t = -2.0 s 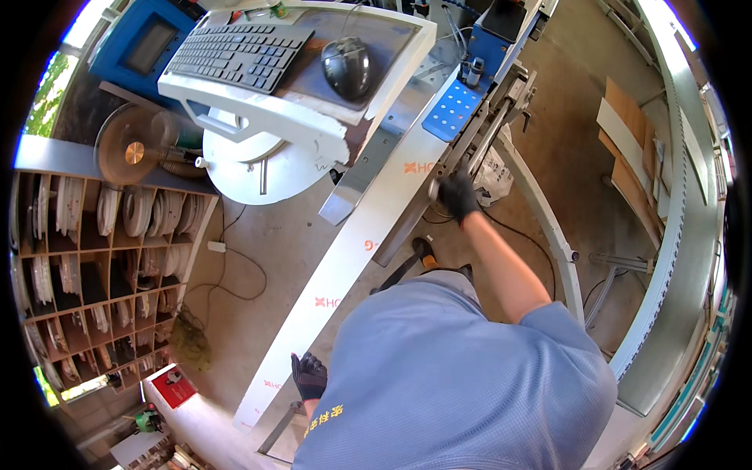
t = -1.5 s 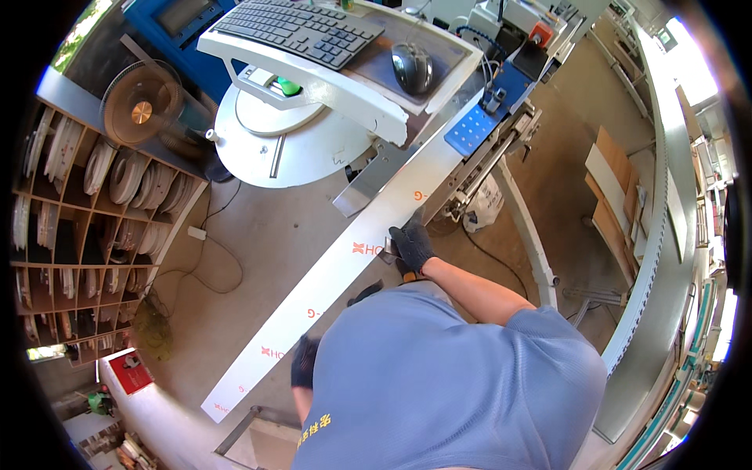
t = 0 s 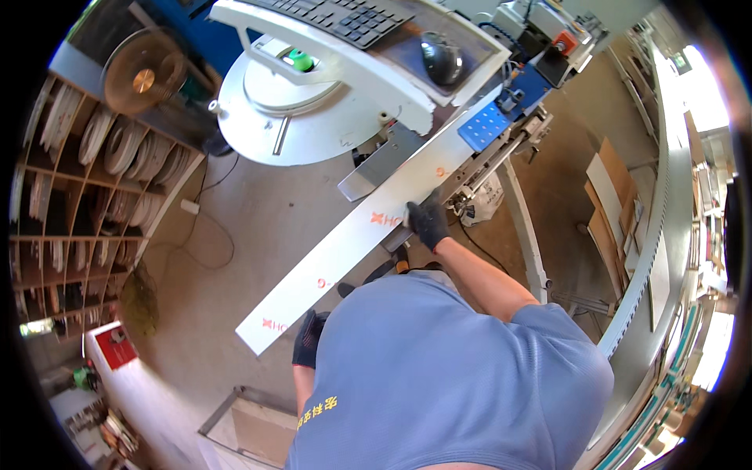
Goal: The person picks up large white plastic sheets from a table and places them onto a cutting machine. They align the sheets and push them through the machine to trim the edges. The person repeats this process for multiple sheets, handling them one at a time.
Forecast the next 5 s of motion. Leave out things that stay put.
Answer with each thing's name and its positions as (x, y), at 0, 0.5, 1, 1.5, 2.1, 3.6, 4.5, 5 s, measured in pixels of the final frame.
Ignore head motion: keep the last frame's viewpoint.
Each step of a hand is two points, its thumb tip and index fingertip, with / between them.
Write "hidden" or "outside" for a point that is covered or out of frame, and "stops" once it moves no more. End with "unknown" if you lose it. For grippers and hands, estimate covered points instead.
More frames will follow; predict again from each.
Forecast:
long narrow white panel: (382, 214) (395, 204) (411, 194) (422, 183) (439, 163) hidden hidden hidden
white PET-G panel with orange print: hidden hidden hidden hidden hidden (588, 427) (544, 460) outside
flat metal scraper blade: (408, 219) (450, 188) (421, 216) (389, 246) (434, 199) (503, 436) (511, 437) (494, 469)
left hand: (309, 313)/(328, 315) (288, 310)/(306, 315) (334, 271)/(352, 280) (374, 259)/(360, 266) (426, 195)/(413, 149) (430, 148)/(422, 127) (479, 322)/(479, 317) (563, 424)/(552, 430)
right hand: (409, 207)/(421, 194) (452, 166)/(465, 156) (366, 262)/(368, 275) (392, 243)/(395, 242) (432, 189)/(436, 195) (528, 424)/(524, 419) (516, 449)/(513, 445) outside

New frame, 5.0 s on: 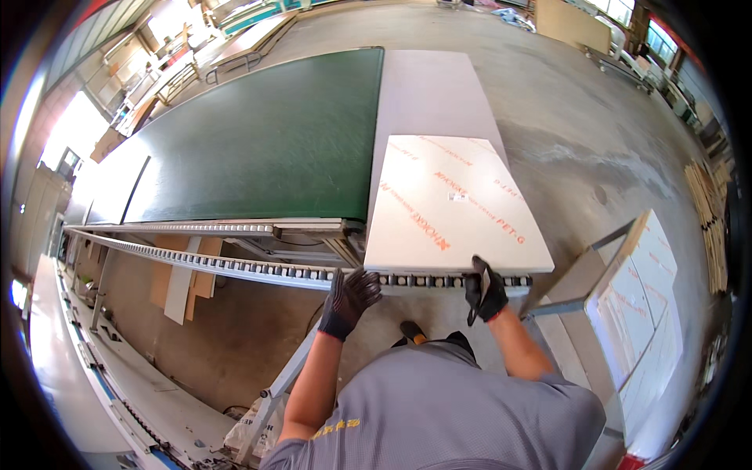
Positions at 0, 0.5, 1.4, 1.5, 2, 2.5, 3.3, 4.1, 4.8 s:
white PET-G panel with orange print: (452, 202) (453, 329) (458, 310) (447, 312) (499, 361) (595, 397) (658, 317) (643, 283) (643, 283)
flat metal scraper blade: (478, 298) (483, 396) hidden hidden hidden hidden hidden hidden hidden
left hand: (344, 270)/(367, 268) (403, 373)/(403, 347) (382, 378)/(383, 366) (366, 358)/(369, 351) (405, 396)/(399, 388) (519, 398)/(514, 393) (617, 282)/(607, 289) (492, 403)/(483, 401) (440, 431)/(443, 430)
right hand: (477, 256)/(472, 272) (490, 360)/(477, 368) (527, 359)/(522, 359) (510, 363)/(509, 364) (541, 414)/(539, 414) (560, 463)/(557, 465) (634, 387)/(630, 390) (599, 375)/(598, 370) (523, 350)/(512, 351)

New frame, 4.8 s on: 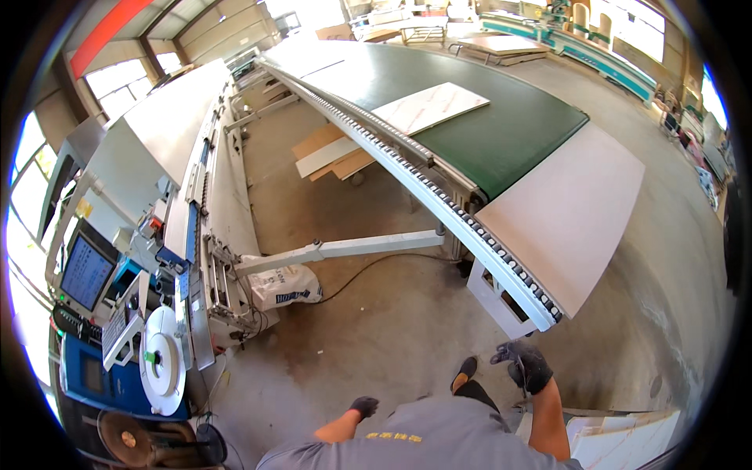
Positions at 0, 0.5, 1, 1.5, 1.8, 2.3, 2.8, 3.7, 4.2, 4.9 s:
white PET-G panel with orange print: outside outside outside outside outside outside (265, 428) (225, 302) (218, 275) (250, 227)
left hand: (377, 402)/(380, 404) (408, 340)/(408, 343) (498, 425)/(504, 427) outside outside outside (318, 463)/(321, 465) (256, 349)/(268, 351) (247, 314)/(257, 318) (239, 270)/(248, 267)
right hand: (510, 359)/(503, 355) (511, 402)/(500, 398) outside outside outside (334, 425)/(341, 412) (354, 369)/(369, 369) (321, 264)/(330, 268) (317, 234)/(323, 239) (404, 215)/(411, 222)

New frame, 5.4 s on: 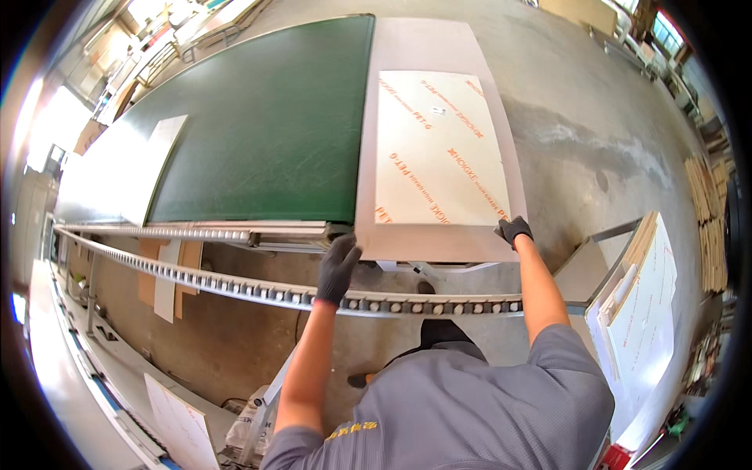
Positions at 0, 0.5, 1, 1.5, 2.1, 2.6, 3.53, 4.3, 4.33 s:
white PET-G panel with orange print: (437, 147) (436, 162) (440, 184) (464, 253) (475, 296) (564, 291) (639, 309) (646, 310) (646, 310)
white PET-G panel with orange print: (153, 168) (153, 168) (153, 168) (153, 168) (153, 168) (153, 168) (153, 168) (428, 149) (422, 148)
flat metal scraper blade: hidden hidden (520, 280) (555, 365) hidden hidden hidden (589, 318) (583, 316)
left hand: (355, 252)/(351, 241) (388, 244)/(372, 243) (376, 256)/(366, 258) (366, 309)/(360, 308) (384, 366)/(376, 355) (480, 331)/(474, 330) (621, 280)/(611, 282) (477, 231)/(453, 213) (463, 227)/(439, 209)
right hand: (497, 222)/(509, 228) (502, 248)/(510, 252) (508, 261)/(512, 274) (553, 332)/(543, 340) (533, 386)/(526, 380) (570, 399)/(565, 394) (634, 387)/(625, 390) (598, 303)/(593, 309) (591, 298)/(586, 304)

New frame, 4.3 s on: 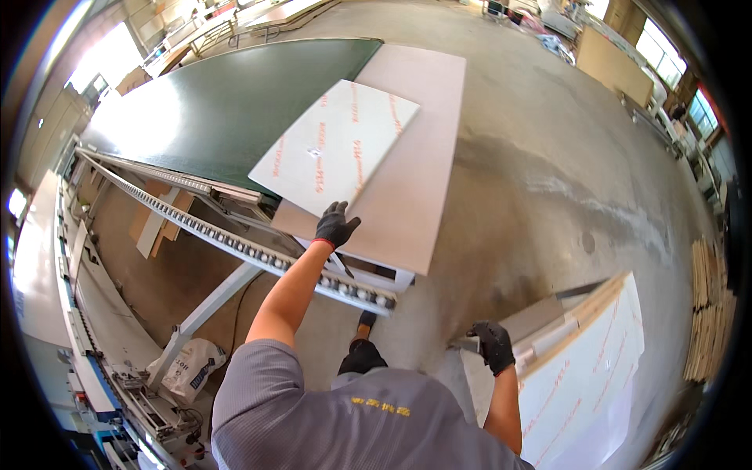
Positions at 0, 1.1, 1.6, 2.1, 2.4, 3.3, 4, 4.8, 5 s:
white PET-G panel with orange print: (335, 145) (403, 174) (493, 240) (605, 384) (606, 390) (589, 387) (578, 401) hidden hidden
flat metal scraper blade: (468, 344) hidden hidden hidden hidden hidden (478, 389) (212, 444) (202, 456)
left hand: (358, 219)/(344, 200) (336, 216)/(333, 209) (393, 231)/(394, 237) (553, 305)/(545, 305) (555, 319)/(541, 319) (481, 379)/(512, 355) (445, 396)/(446, 399) (225, 445)/(226, 444) (214, 456)/(209, 454)
right hand: (481, 326)/(475, 333) (453, 262)/(457, 272) (512, 349)/(505, 347) (541, 453)/(541, 445) (534, 456)/(530, 451) (518, 449)/(516, 453) (510, 360)/(493, 359) (360, 370)/(354, 366) (357, 360)/(354, 354)

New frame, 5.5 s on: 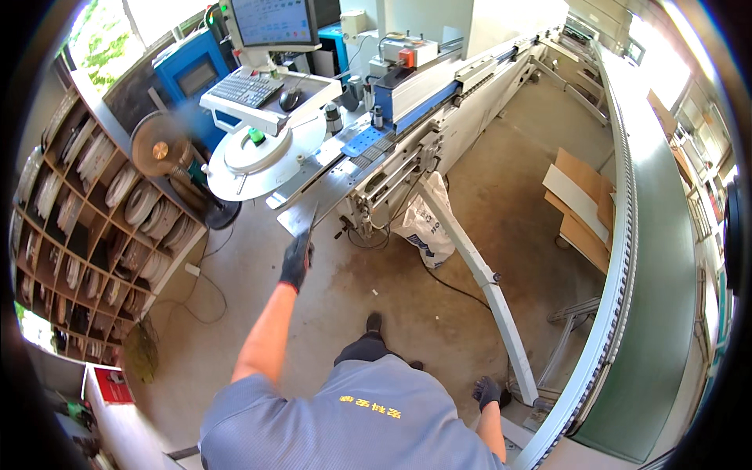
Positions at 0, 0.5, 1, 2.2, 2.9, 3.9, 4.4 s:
flat metal scraper blade: (309, 226) (319, 171) (332, 154) hidden hidden hidden hidden
left hand: (307, 239)/(311, 243) (317, 177)/(311, 174) (328, 161)/(322, 154) (385, 328)/(385, 330) (393, 383)/(393, 382) (423, 373)/(421, 371) (425, 364)/(423, 361)
right hand: (487, 377)/(481, 380) (467, 374)/(464, 379) (466, 368)/(464, 373) (590, 359)/(595, 365) (572, 397)/(580, 401) (575, 432)/(569, 428) (563, 449)/(555, 449)

